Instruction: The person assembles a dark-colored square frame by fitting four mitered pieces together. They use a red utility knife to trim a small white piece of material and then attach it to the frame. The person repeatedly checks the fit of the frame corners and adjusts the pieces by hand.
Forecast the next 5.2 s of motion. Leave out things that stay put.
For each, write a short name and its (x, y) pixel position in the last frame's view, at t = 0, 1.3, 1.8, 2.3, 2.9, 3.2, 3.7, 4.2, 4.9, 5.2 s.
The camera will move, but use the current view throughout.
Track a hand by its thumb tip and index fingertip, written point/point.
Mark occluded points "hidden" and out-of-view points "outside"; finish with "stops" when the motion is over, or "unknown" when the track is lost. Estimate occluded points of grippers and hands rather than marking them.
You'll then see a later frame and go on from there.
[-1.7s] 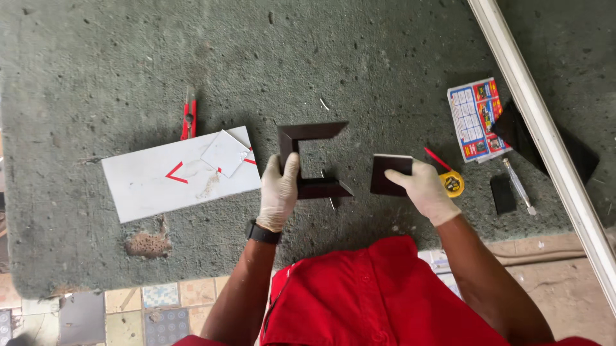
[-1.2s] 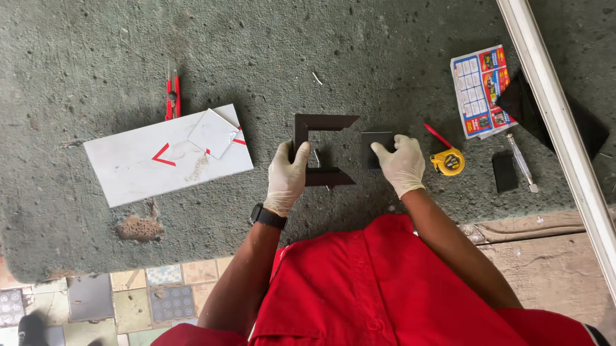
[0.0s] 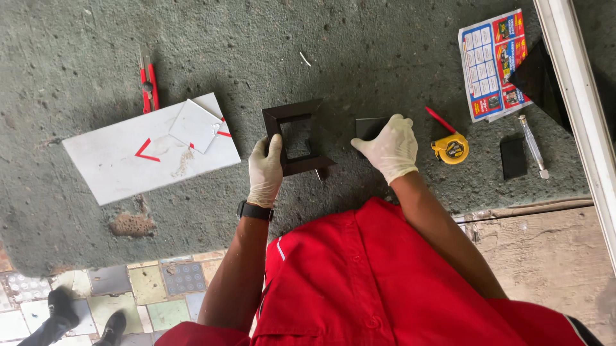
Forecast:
small black square panel: (373, 135) (400, 100) stops
small white square piece: hidden (375, 135) (383, 158) (387, 167) (380, 162) (379, 165) (382, 161) stops
red utility knife: (148, 85) (155, 76) (335, 153) (354, 183) (374, 183) (373, 187) (372, 183) (371, 184) (373, 182) (368, 179)
left hand: (278, 138)/(276, 140) (166, 87)/(148, 81) (341, 173)/(336, 153) (349, 176)/(363, 177) (378, 191)/(373, 189) (378, 194)/(373, 193) (379, 189)/(370, 191) (377, 191)/(372, 193) (379, 190)/(371, 189) (377, 185)/(370, 192)
right hand: (357, 149)/(392, 133) (363, 164)/(394, 139) (385, 163)/(388, 154) (386, 167)/(382, 158) (384, 169)/(386, 167) (381, 172)/(385, 170) (385, 172)/(388, 164) stops

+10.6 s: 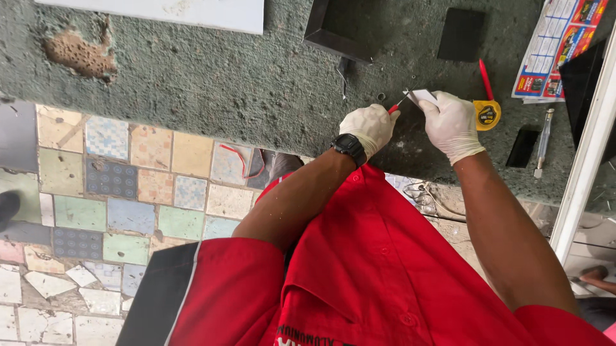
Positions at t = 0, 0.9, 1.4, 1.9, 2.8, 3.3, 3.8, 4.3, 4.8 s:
small black square panel: (461, 36) (461, 36) (461, 36) (461, 36) (461, 36) (463, 29) (500, 18) (499, 17) (479, 5)
small white square piece: (424, 99) (425, 93) (424, 95) (441, 94) (445, 63) outside (435, 8) outside (476, 3)
red utility knife: (394, 109) (389, 107) (389, 110) (387, 106) (372, 109) stops
left hand: (403, 115)/(379, 125) (398, 115)/(377, 129) (400, 117)/(376, 128) (394, 118)/(377, 123) (432, 63)/(431, 49) outside (416, 18)/(411, 15) (443, 11)/(438, 5) (458, 40)/(456, 24)
right hand: (422, 102)/(428, 101) (425, 99)/(435, 100) (424, 100)/(432, 100) (440, 92)/(446, 91) (453, 62)/(452, 61) (429, 44)/(494, 28) (526, 37)/(499, 17) (499, 49)/(506, 8) (454, 47)/(495, 1)

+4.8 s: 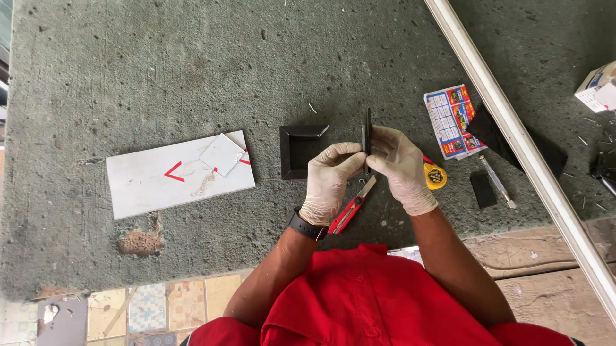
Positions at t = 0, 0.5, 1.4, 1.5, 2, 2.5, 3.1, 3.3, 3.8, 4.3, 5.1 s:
dark U-shaped mitered frame: (287, 153) (287, 153) (287, 153) (287, 153) (287, 153) (287, 153) (287, 153) (287, 153) (286, 152) (292, 133) (309, 119)
small black square panel: (369, 139) (372, 137) (360, 140) (362, 140) (367, 143) (370, 150) (367, 159) (367, 160) (365, 162) (365, 144) (395, 131)
left hand: (365, 160)/(360, 153) (380, 170)/(368, 165) (351, 156)/(342, 151) (350, 155)/(343, 150) (357, 158)/(339, 132) (360, 164)/(347, 137) (358, 170)/(352, 145) (359, 169)/(353, 145) (300, 166)/(270, 156) (299, 137)/(285, 133) (322, 128)/(299, 119)
right hand: (364, 165)/(375, 136) (360, 171)/(382, 132) (395, 147)/(397, 130) (400, 146)/(400, 129) (398, 155)/(402, 139) (398, 156)/(398, 133) (378, 160)/(385, 145) (375, 160)/(383, 146) (373, 163)/(378, 157) (370, 145)/(374, 141) (407, 138)/(416, 128)

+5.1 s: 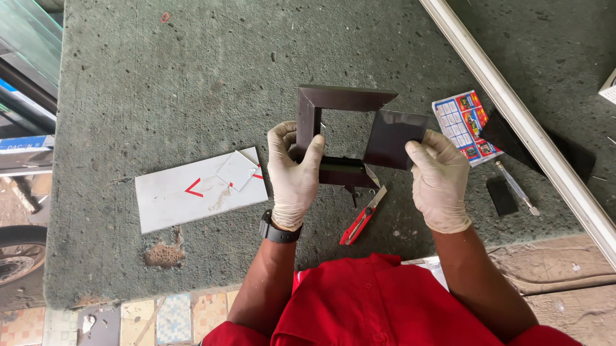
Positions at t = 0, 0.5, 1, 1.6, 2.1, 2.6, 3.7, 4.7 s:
dark U-shaped mitered frame: (309, 134) (312, 139) (315, 141) (334, 146) (341, 146) (340, 154) (328, 160) (327, 163)
small black square panel: (396, 140) (397, 145) (401, 147) (422, 164) (431, 167) (436, 167) (416, 162) (420, 165)
left hand: (320, 142)/(299, 134) (325, 147)/(300, 135) (327, 150)/(305, 131) (353, 166)/(337, 125) (362, 169)/(340, 118) (358, 169)/(349, 124) (360, 152)/(347, 107) (348, 170)/(341, 142)
right hand: (405, 147)/(414, 137) (407, 149)/(415, 135) (409, 148)/(416, 137) (425, 153)/(421, 144) (431, 152)/(427, 145) (429, 154)/(426, 147) (417, 152)/(419, 142) (402, 169)/(412, 156)

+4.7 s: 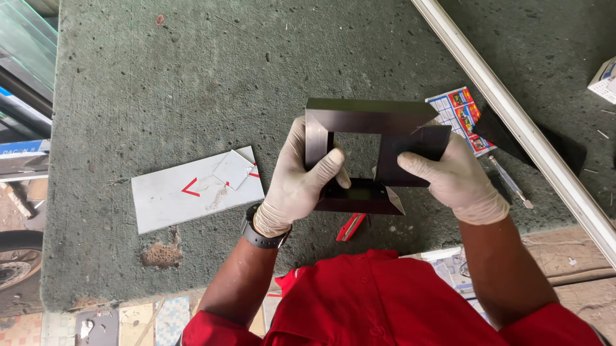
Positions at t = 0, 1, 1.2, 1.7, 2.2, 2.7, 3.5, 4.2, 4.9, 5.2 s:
dark U-shaped mitered frame: (319, 153) (327, 161) (326, 162) (330, 161) (333, 160) (337, 165) (360, 126) (367, 133) (353, 149) (355, 157)
small black square panel: (412, 156) (421, 171) (422, 172) (424, 179) (422, 183) (424, 190) (429, 184) (420, 185) (407, 185) (399, 187)
left hand: (340, 160)/(333, 134) (353, 173)/(342, 154) (348, 169)/(339, 153) (349, 163)/(342, 144) (361, 169)/(346, 141) (356, 172)/(346, 148) (381, 193)/(373, 179) (385, 200)/(375, 168) (359, 166)/(366, 144) (360, 168)/(365, 158)
right hand: (395, 160)/(404, 147) (397, 162)/(401, 152) (395, 172)/(387, 161) (413, 196)/(386, 175) (411, 190)/(394, 165) (405, 186)/(397, 172) (430, 188)/(412, 157) (418, 173)/(405, 161) (380, 177)/(387, 162) (386, 174)/(405, 162)

